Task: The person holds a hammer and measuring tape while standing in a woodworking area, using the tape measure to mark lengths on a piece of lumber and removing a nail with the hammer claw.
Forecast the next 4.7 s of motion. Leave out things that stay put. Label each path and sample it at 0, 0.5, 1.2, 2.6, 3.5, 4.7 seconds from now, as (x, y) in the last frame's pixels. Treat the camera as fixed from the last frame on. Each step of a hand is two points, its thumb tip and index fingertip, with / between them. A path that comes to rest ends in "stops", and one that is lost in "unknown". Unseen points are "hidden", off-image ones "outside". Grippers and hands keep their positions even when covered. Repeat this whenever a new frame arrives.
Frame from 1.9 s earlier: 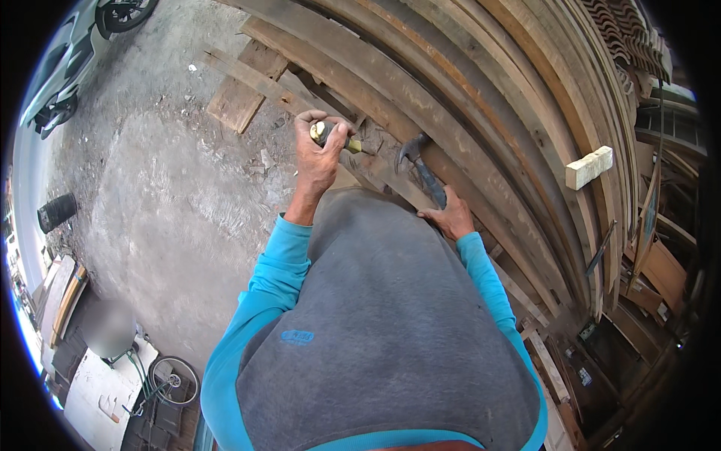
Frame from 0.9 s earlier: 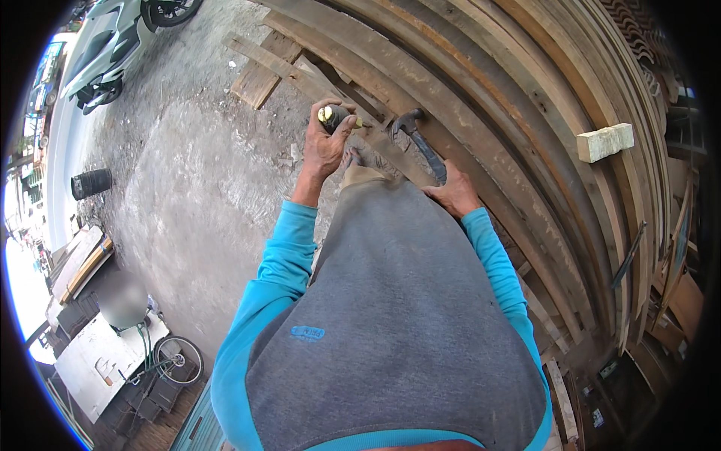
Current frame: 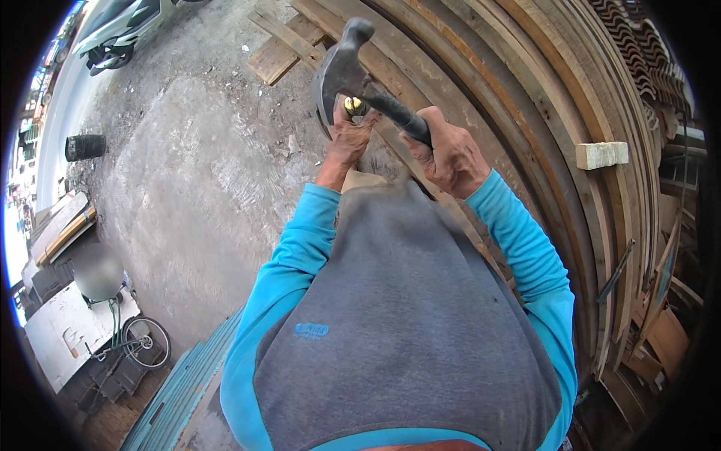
claw hammer with dark handle: (381, 101) (411, 79) (418, 80) (441, 176) (439, 173) (403, 108)
chisel with yellow and black handle: (355, 107) (360, 102) (379, 102) (369, 99) (358, 101) (367, 105)
left hand: (378, 109)/(366, 95) (382, 107)/(368, 94) (397, 110)/(383, 96) (379, 97)/(365, 88) (380, 103)/(367, 87) (388, 108)/(377, 100)
right hand: (405, 137)/(422, 125) (418, 129)/(436, 118) (440, 124)/(455, 120) (440, 206)/(458, 195) (439, 206)/(456, 191) (421, 144)/(438, 138)

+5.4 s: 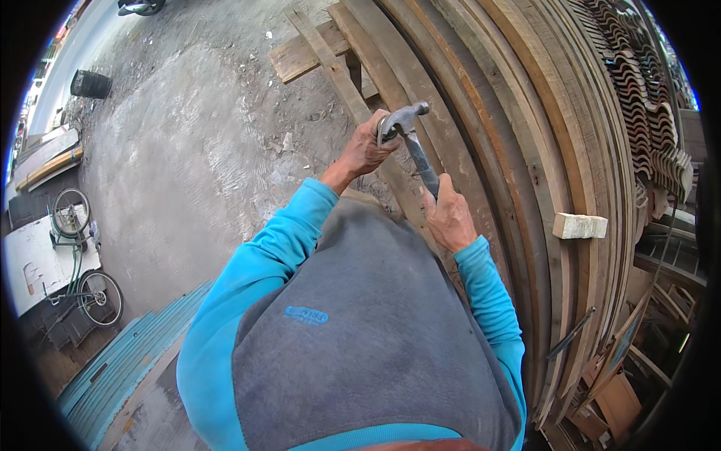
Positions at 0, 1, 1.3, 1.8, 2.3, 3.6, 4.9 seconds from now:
claw hammer with dark handle: (417, 152) (616, 259) (430, 144) (418, 170) (441, 233) stops
chisel with yellow and black handle: (384, 129) (386, 132) (387, 132) (384, 144) (385, 138) (360, 119) (347, 151)
left hand: (405, 146)/(396, 135) (408, 140)/(399, 136) (408, 138)/(399, 134) (405, 143)/(397, 137) (398, 121)/(399, 121) (378, 122)/(362, 110) (351, 152)/(343, 139)
right hand: (427, 193)/(441, 189) (567, 228)/(558, 200) (435, 183)/(446, 182) (425, 208)/(439, 200) (433, 261)/(450, 255) (423, 263)/(446, 254) (427, 263)/(447, 251)

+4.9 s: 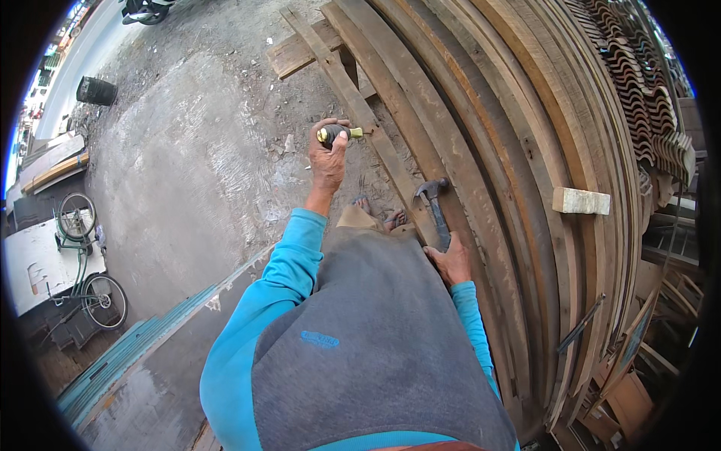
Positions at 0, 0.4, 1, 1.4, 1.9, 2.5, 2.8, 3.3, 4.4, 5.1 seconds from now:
claw hammer with dark handle: (438, 218) (437, 209) (376, 142) (385, 131) (511, 138) (387, 138) (454, 145) (455, 244) (482, 211) (497, 227)
chisel with yellow and black handle: (340, 134) (344, 131) (350, 135) (358, 126) (364, 120) (365, 134) (364, 122) (374, 153) (347, 218) (370, 232)
long dark metal pincers: (580, 325) (580, 325) (580, 325) (580, 325) (580, 325) (580, 325) (580, 325) (580, 325) (580, 325) (598, 316)
left hand: (344, 135)/(336, 122) (360, 133)/(349, 117) (369, 138)/(362, 125) (373, 133)/(362, 117) (377, 130)/(367, 114) (379, 131)/(372, 113) (380, 133)/(373, 108) (384, 152)/(383, 145) (354, 199)/(347, 194) (385, 226)/(375, 219)
right hand: (427, 249)/(448, 237) (433, 237)/(446, 231) (398, 167)/(417, 161) (408, 161)/(422, 150) (430, 155)/(442, 141) (416, 158)/(427, 150) (434, 192)/(452, 191) (436, 269)/(459, 264) (487, 239)/(501, 231) (589, 312)/(593, 311)

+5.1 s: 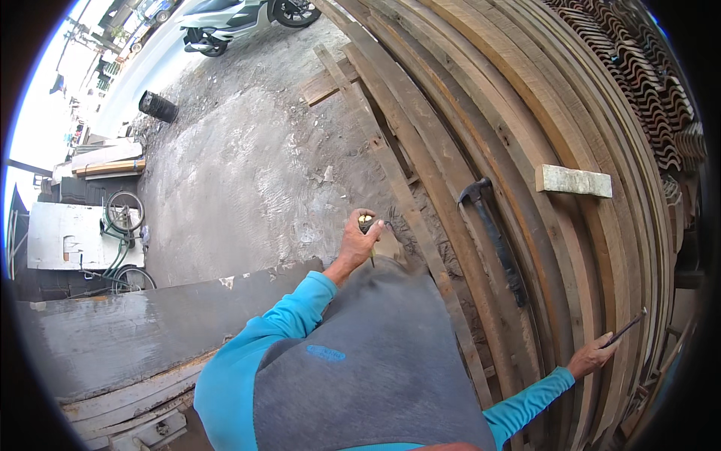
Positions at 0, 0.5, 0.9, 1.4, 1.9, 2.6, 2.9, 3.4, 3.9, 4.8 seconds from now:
chisel with yellow and black handle: (368, 228) (395, 235) (356, 169) (323, 97) (327, 74) (334, 84) (344, 84) (343, 81) (329, 125) (354, 144)
long dark metal pincers: (620, 333) (412, 239) (365, 165) (333, 85) (328, 62) (312, 54) (311, 54) (326, 53) (345, 29) (386, 105)
left hand: (381, 222)/(375, 217) (399, 242)/(420, 228) (368, 174)/(369, 168) (337, 89)/(336, 86) (337, 66)/(337, 64) (341, 84)/(339, 80) (350, 84)/(349, 77) (350, 64)/(350, 73) (349, 110)/(348, 119) (366, 109)/(369, 124)
right hand: (609, 329)/(615, 330) (410, 248)/(413, 236) (358, 169)/(368, 166) (349, 100)/(354, 98) (345, 67)/(350, 67) (314, 52)/(322, 61) (315, 48)/(322, 61) (331, 34)/(332, 45) (361, 21)/(361, 36) (414, 108)/(420, 87)

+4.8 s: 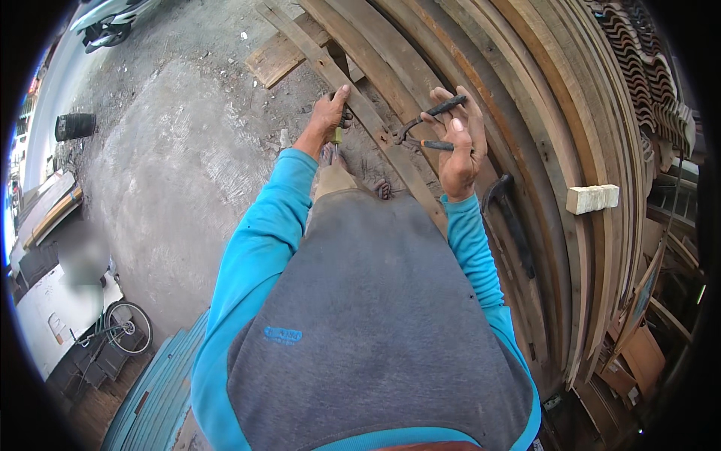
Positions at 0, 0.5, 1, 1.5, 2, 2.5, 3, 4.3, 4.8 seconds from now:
long dark metal pincers: (430, 126) (400, 107) (384, 87) (337, 62) (395, 90) (385, 87) (414, 103) (415, 101) (404, 118)
right hand: (460, 123)/(461, 87) (409, 104)/(413, 77) (372, 70)/(378, 75) (328, 47)/(340, 52) (380, 68)/(382, 75) (357, 35)/(363, 50) (436, 59)/(425, 65) (437, 66)/(418, 71) (429, 102)/(421, 74)

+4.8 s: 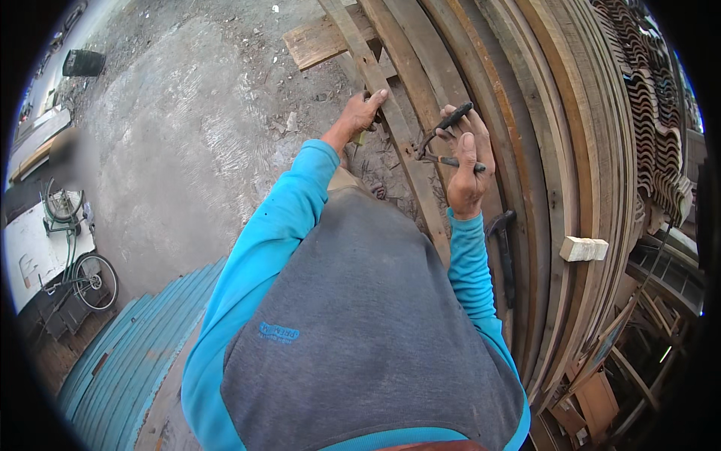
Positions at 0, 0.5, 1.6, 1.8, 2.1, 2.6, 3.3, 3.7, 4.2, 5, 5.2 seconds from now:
long dark metal pincers: (445, 142) (433, 141) (389, 82) (401, 87) (419, 131) (378, 79) (419, 124) (394, 69) (422, 137) (446, 160) (471, 192)
right hand: (474, 135)/(471, 105) (449, 134)/(450, 103) (378, 70)/(387, 80) (390, 78)/(395, 89) (421, 108)/(415, 117) (369, 69)/(378, 78) (416, 95)/(408, 113) (381, 62)/(389, 79) (428, 115)/(413, 120) (462, 113)/(445, 129) (501, 170)/(482, 169)

